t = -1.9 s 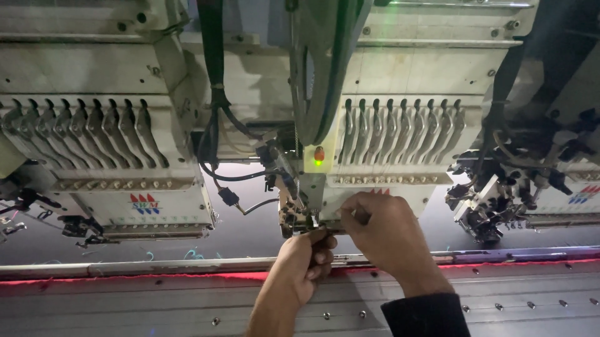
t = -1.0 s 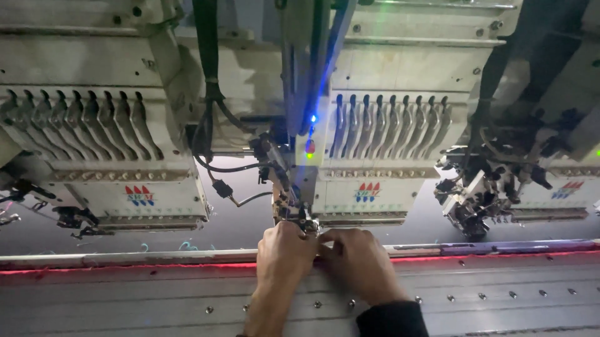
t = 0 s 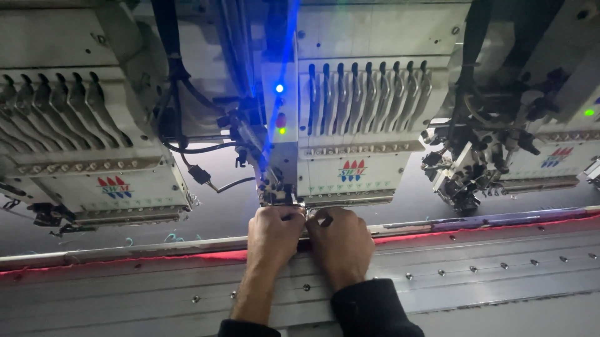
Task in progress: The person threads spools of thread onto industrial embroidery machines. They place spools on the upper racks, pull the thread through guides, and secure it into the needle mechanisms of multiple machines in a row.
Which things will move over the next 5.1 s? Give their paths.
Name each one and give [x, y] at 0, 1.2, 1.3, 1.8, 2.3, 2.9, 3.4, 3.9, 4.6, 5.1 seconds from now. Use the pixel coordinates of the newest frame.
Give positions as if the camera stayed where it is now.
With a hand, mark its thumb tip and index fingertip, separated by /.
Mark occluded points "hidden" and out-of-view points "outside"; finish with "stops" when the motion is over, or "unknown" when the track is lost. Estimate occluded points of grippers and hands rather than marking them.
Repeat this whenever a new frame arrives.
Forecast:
thin white embroidery thread: [306, 215] [318, 218] [315, 223] [294, 218] [288, 240] [295, 242] [300, 242] [302, 232] hidden hidden
left hand: [298, 214]/[305, 210] [302, 217]/[304, 216] [299, 220]/[303, 217] [224, 201]/[233, 203] [263, 255]/[279, 269] [270, 251]/[284, 268] [275, 256]/[292, 268] [282, 236]/[300, 243] [295, 300]/[316, 313] [237, 295]/[258, 307]
right hand: [314, 221]/[313, 228] [321, 227]/[319, 218] [323, 228]/[314, 222] [310, 229]/[297, 231] [323, 229]/[322, 227] [322, 229]/[326, 226] [319, 233]/[324, 215] [326, 235]/[333, 224] [318, 199]/[300, 198] [311, 219]/[308, 215]

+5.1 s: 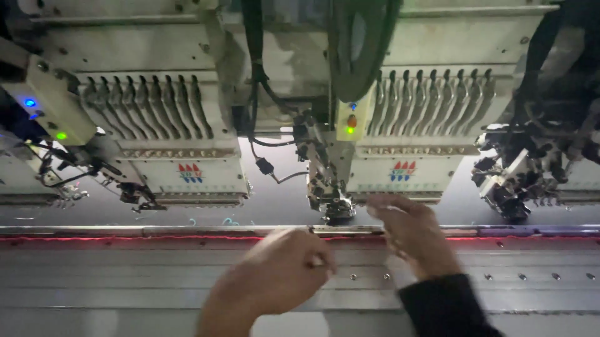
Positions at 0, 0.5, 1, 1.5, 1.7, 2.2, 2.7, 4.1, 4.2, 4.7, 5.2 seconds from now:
thin white embroidery thread: hidden hidden hidden hidden hidden hidden hidden [45, 213] [33, 209] [3, 185] [35, 142]
left hand: [318, 269]/[334, 281] [69, 239]/[79, 234] [158, 165]/[166, 153] [158, 167]/[173, 154] [168, 198]/[175, 195] [50, 265]/[46, 279] [51, 165]/[54, 170] [74, 192]/[50, 241] [52, 195]/[40, 242] outside/[13, 182] [7, 157]/[18, 164]
right hand: [373, 212]/[370, 208] [157, 268]/[168, 269] [191, 234]/[210, 219] [190, 230]/[218, 217] [215, 231]/[239, 233] [222, 300]/[244, 313] [79, 267]/[118, 220] [39, 235]/[41, 247] [24, 224]/[13, 219] [4, 182]/outside [59, 124]/[50, 128]

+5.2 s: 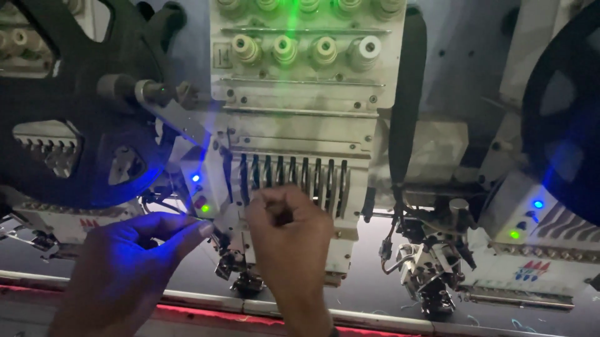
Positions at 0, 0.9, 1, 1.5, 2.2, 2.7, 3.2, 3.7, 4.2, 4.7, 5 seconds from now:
thin white embroidery thread: [231, 215] [237, 211] [238, 211] [237, 208] [236, 211] [245, 196] [240, 206] stops
left hand: [206, 227]/[206, 232] [215, 223]/[200, 223] [216, 221]/[201, 223] [212, 222]/[200, 224] [213, 228]/[205, 224] [222, 221]/[233, 204] [219, 224]/[211, 259] [217, 221]/[217, 253] [218, 223]/[208, 261] [217, 219]/[217, 254] [218, 221]/[218, 246]
right hand: [256, 202]/[249, 205] [262, 203]/[257, 204] [262, 202]/[256, 205] [260, 199]/[257, 200] [258, 200]/[255, 201] [255, 194]/[255, 195] [256, 203]/[257, 207] [255, 206]/[255, 211] [259, 205]/[258, 212] [258, 201]/[258, 216] [262, 196]/[258, 210]

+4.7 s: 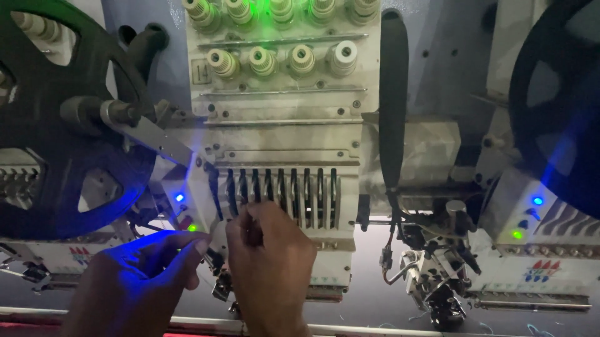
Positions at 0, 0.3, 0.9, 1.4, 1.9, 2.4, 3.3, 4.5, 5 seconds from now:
thin white embroidery thread: [223, 227] [225, 225] [222, 219] [220, 220] [229, 255] [235, 271] [212, 235] [219, 220] [226, 205]
left hand: [201, 241]/[201, 278] [201, 242]/[202, 269] [201, 231]/[213, 238] [202, 234]/[211, 249] [234, 246]/[248, 281] [237, 308]/[243, 330] [197, 251]/[197, 244] [199, 233]/[204, 219] [219, 203]/[219, 195]
right hand: [242, 219]/[242, 234] [244, 213]/[241, 228] [240, 218]/[237, 229] [236, 216]/[238, 220] [228, 262]/[227, 273] [240, 253]/[235, 266] [227, 226]/[221, 223] [233, 213]/[225, 217] [232, 205]/[228, 202]

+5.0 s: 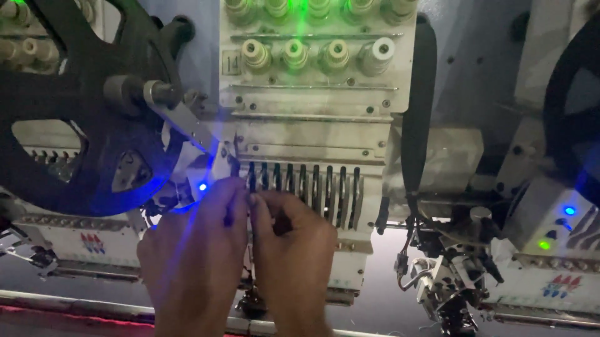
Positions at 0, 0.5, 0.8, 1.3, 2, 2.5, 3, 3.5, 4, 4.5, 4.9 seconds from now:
thin white embroidery thread: [249, 198] [225, 266] [230, 250] [226, 254] [228, 251] [234, 248] [235, 249] [234, 250] [235, 305] [253, 297] [251, 295]
left hand: [243, 196]/[242, 188] [209, 280]/[228, 275] [223, 273]/[235, 275] [216, 288]/[224, 304] [211, 264]/[231, 258] [231, 258]/[237, 261] [235, 251]/[226, 273] [236, 258]/[226, 269] [232, 309]/[235, 319] [244, 297]/[247, 304] [247, 296]/[248, 305]
right hand: [256, 198]/[251, 196] [235, 277]/[212, 268] [238, 245]/[233, 235] [237, 242]/[235, 232] [242, 242]/[239, 238] [241, 244]/[239, 236] [242, 241]/[242, 236] [240, 247]/[236, 242] [246, 309]/[244, 314] [254, 283]/[253, 281] [253, 291]/[250, 290]

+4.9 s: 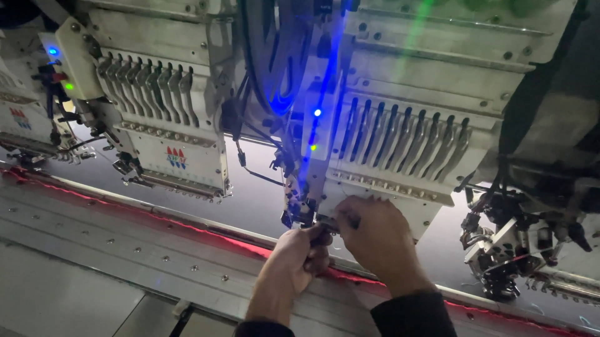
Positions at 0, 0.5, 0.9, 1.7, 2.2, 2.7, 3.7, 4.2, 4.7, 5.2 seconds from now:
thin white embroidery thread: [331, 223] [332, 222] [333, 223] [321, 245] [325, 246] stops
left hand: [321, 224]/[323, 231] [320, 225]/[323, 232] [320, 226]/[323, 232] [315, 237]/[299, 242] [316, 231]/[317, 238] [323, 237]/[326, 235] [321, 246]/[329, 237] [323, 247]/[325, 244] [320, 240]/[323, 239] [319, 242]/[325, 235]
right hand: [341, 217]/[336, 217] [341, 213]/[341, 214] [342, 215]/[339, 217] [327, 253]/[315, 243] [337, 252]/[334, 252] [338, 247]/[334, 259] [335, 247]/[332, 252] [337, 251]/[328, 253] [335, 250]/[334, 251] [336, 246]/[335, 251]

